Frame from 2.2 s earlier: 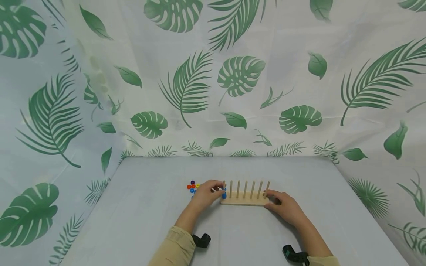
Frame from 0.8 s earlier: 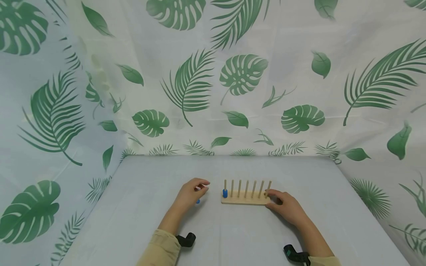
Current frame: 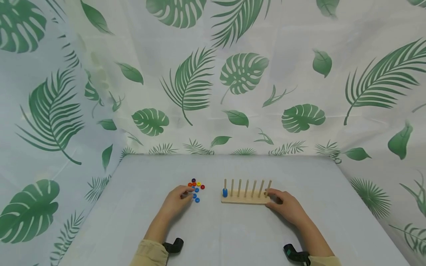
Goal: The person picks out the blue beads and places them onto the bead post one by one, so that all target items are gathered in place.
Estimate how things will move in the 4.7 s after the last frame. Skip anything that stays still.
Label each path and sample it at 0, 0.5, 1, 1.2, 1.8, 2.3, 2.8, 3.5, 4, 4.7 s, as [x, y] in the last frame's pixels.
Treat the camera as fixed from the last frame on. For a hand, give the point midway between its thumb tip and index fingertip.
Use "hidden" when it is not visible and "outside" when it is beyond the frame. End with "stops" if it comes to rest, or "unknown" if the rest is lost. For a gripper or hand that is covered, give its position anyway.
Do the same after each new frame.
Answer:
blue bead: [194, 196] [194, 196] [193, 198] [193, 198] [193, 194] [195, 190] [203, 182] [219, 176] [225, 179] [225, 183]
left hand: [201, 193] [202, 196] [202, 197] [202, 197] [201, 194] [203, 190] [210, 181] [228, 176] [234, 178] [234, 182]

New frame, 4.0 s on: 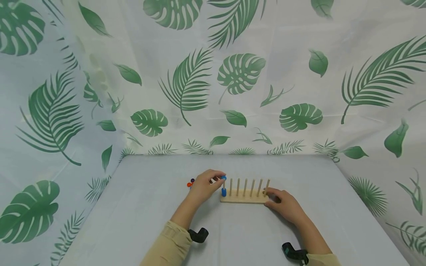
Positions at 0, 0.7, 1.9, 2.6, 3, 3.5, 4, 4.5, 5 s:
blue bead: [224, 178] [223, 182] [224, 189] stops
left hand: [232, 177] [232, 182] [232, 187] [220, 188] [209, 193] [206, 196] stops

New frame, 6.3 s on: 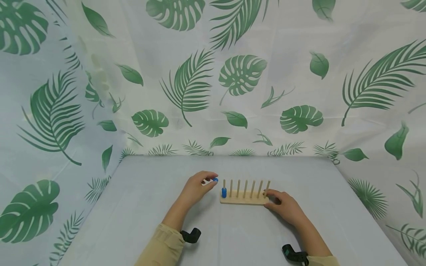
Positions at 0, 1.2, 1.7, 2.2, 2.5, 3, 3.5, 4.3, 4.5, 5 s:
blue bead: [216, 180] [224, 181] [224, 185] stops
left hand: [224, 179] [233, 181] [233, 185] [232, 187] [230, 187] [214, 187] [199, 190] [199, 191] stops

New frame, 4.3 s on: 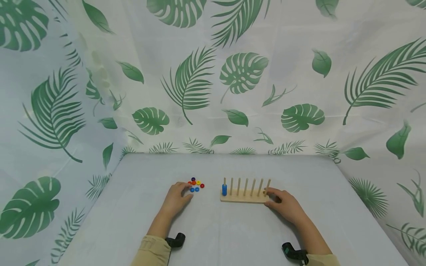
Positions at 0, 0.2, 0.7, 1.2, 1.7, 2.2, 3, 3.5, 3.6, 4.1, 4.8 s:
blue bead: [192, 190] [192, 190] [192, 192] [192, 191] [196, 186] [207, 177] [224, 178] [225, 180] [225, 181] [224, 184] [224, 184]
left hand: [200, 190] [200, 190] [201, 192] [200, 191] [205, 186] [215, 177] [232, 178] [233, 180] [233, 181] [233, 183] [216, 184]

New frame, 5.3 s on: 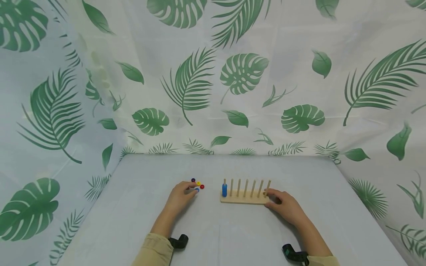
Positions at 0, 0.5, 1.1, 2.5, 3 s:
blue bead: [197, 191] [197, 191] [197, 192] [219, 178] [224, 178]
left hand: [204, 188] [204, 191] [206, 192] [226, 177] [232, 178]

